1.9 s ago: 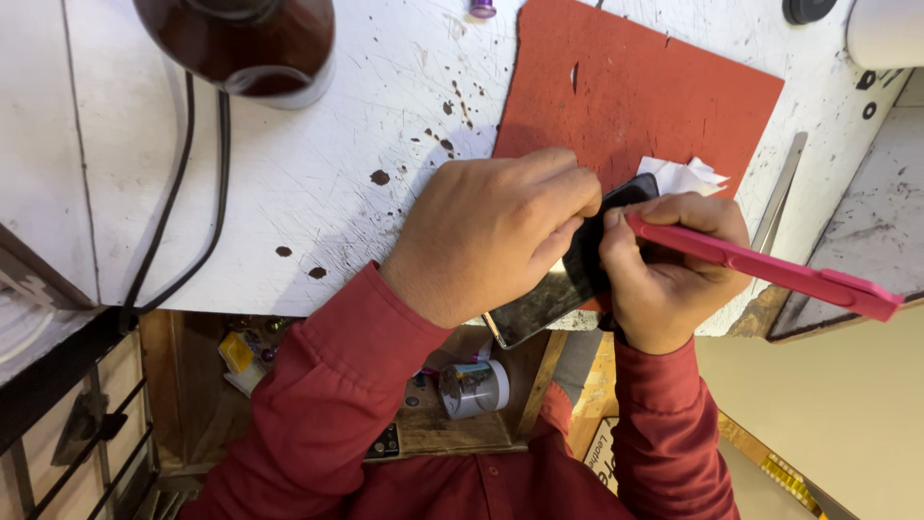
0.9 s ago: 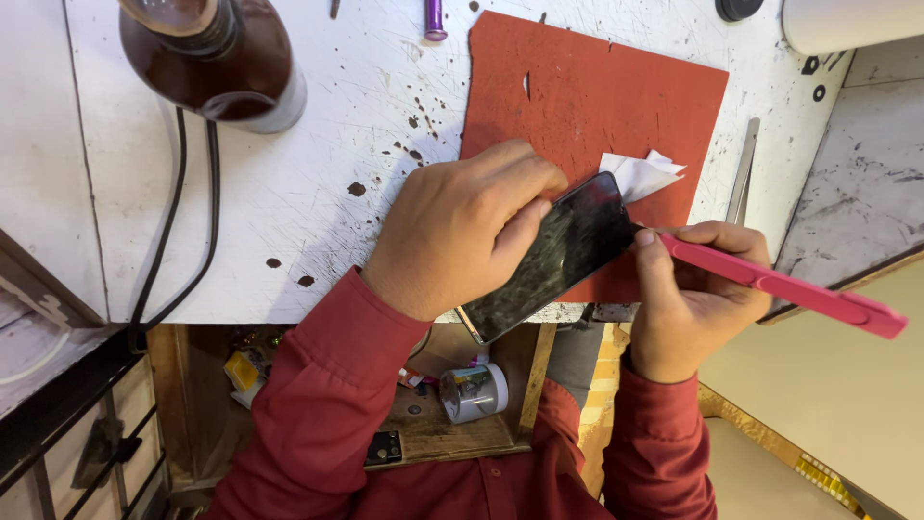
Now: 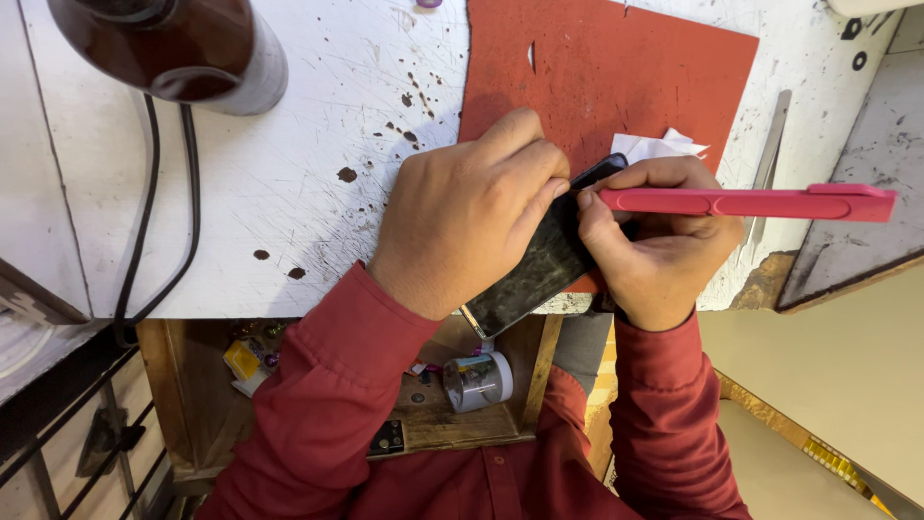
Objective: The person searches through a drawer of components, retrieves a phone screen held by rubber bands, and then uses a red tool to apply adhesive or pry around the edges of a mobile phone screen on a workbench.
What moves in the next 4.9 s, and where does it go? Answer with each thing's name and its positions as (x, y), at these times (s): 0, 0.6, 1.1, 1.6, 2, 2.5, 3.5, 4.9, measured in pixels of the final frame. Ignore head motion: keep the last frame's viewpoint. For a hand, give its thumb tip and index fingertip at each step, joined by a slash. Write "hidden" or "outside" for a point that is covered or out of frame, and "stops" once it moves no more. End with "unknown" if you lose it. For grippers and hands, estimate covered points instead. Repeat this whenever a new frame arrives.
pink-red craft knife: (745, 202) (737, 215) (724, 214) stops
black smartphone: (550, 250) (545, 243) (542, 242) stops
left hand: (565, 185)/(545, 179) (544, 165)/(527, 175) (527, 167)/(521, 170) stops
right hand: (586, 195)/(611, 193) (579, 187)/(619, 184) (580, 189)/(618, 189) (582, 181)/(622, 185) stops

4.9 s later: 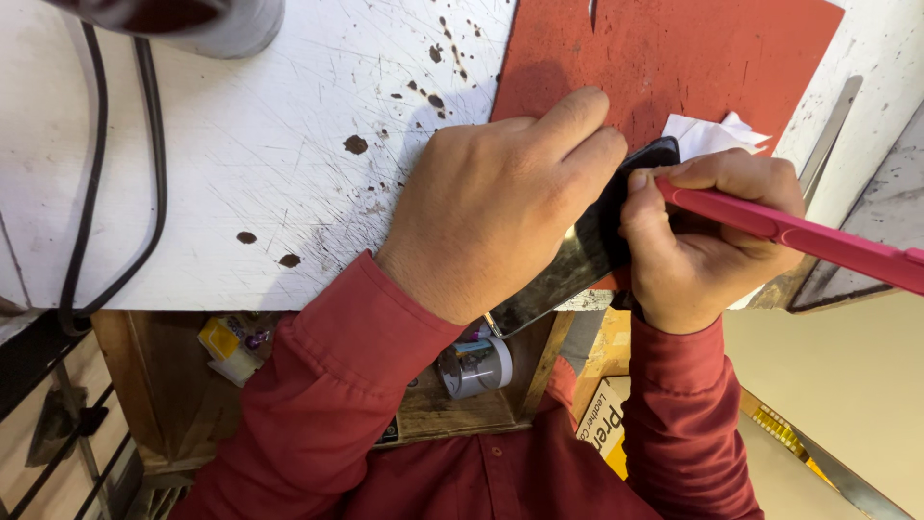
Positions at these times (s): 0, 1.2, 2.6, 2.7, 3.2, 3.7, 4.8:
pink-red craft knife: (803, 235) (873, 231) (881, 229) (883, 228) (891, 222) (880, 214) (811, 292)
black smartphone: (582, 243) (598, 250) (620, 256) (620, 256) (620, 256) (624, 251) (625, 264)
left hand: (581, 165)/(583, 160) (599, 153)/(613, 142) (646, 138)/(659, 115) (661, 123)/(659, 113) (693, 71)/(581, 133) (754, 166)/(625, 188) (752, 229)/(803, 179)
right hand: (643, 174)/(694, 185) (681, 182)/(737, 185) (698, 187)/(746, 186) (701, 188)/(748, 186) (713, 189)/(757, 188) (706, 181)/(743, 187) (703, 198)/(744, 202)

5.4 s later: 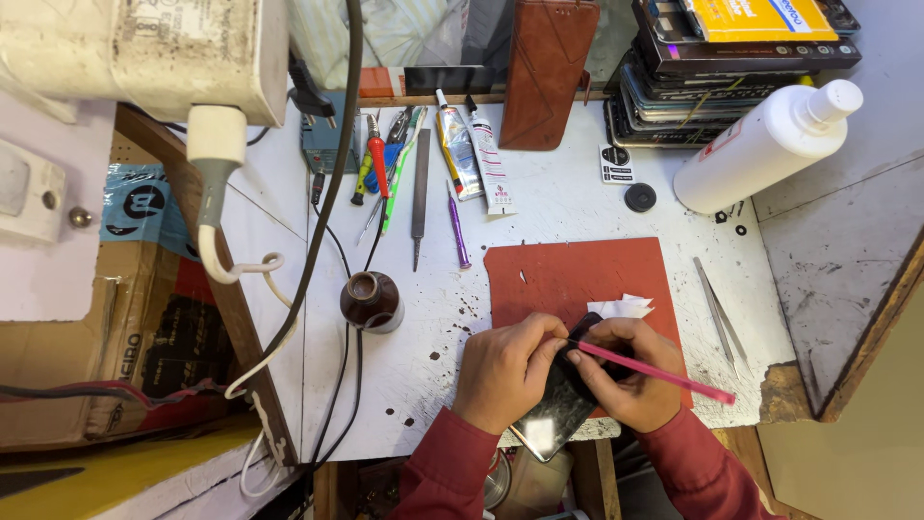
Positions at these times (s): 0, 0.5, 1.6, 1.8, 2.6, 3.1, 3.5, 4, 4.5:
pink-red craft knife: (653, 371) (659, 364) (629, 362) (671, 383) (664, 323) (659, 324) (662, 331) stops
left hand: (560, 339)/(557, 332) (566, 336)/(560, 331) (543, 337)/(543, 329) (568, 349)/(566, 337) (572, 366)/(554, 362) (564, 355)/(552, 362) stops
right hand: (575, 356)/(594, 333) (582, 349)/(594, 336) (582, 369)/(589, 330) (592, 370)/(598, 352) (585, 349)/(594, 338) (580, 346)/(595, 334) stops

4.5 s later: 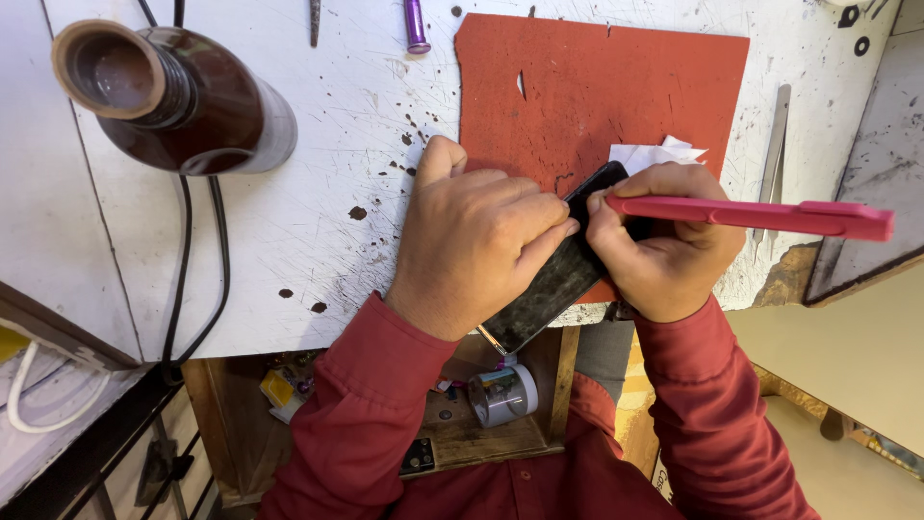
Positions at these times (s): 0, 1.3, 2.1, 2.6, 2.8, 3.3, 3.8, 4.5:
pink-red craft knife: (745, 214) (742, 212) (742, 215) (742, 213) (743, 212) (745, 210) (747, 209) (756, 168)
left hand: (572, 219)/(550, 225) (573, 221)/(549, 227) (574, 218)/(548, 227) (573, 219)/(549, 227) (574, 221)/(548, 229) (575, 220)/(548, 228) (577, 221)/(548, 230) (613, 91)/(614, 63)
right hand: (597, 197)/(627, 199) (596, 199)/(624, 202) (596, 198)/(626, 200) (596, 197)/(623, 202) (596, 198)/(623, 202) (600, 195)/(625, 199) (605, 195)/(630, 198) (634, 173)/(665, 166)

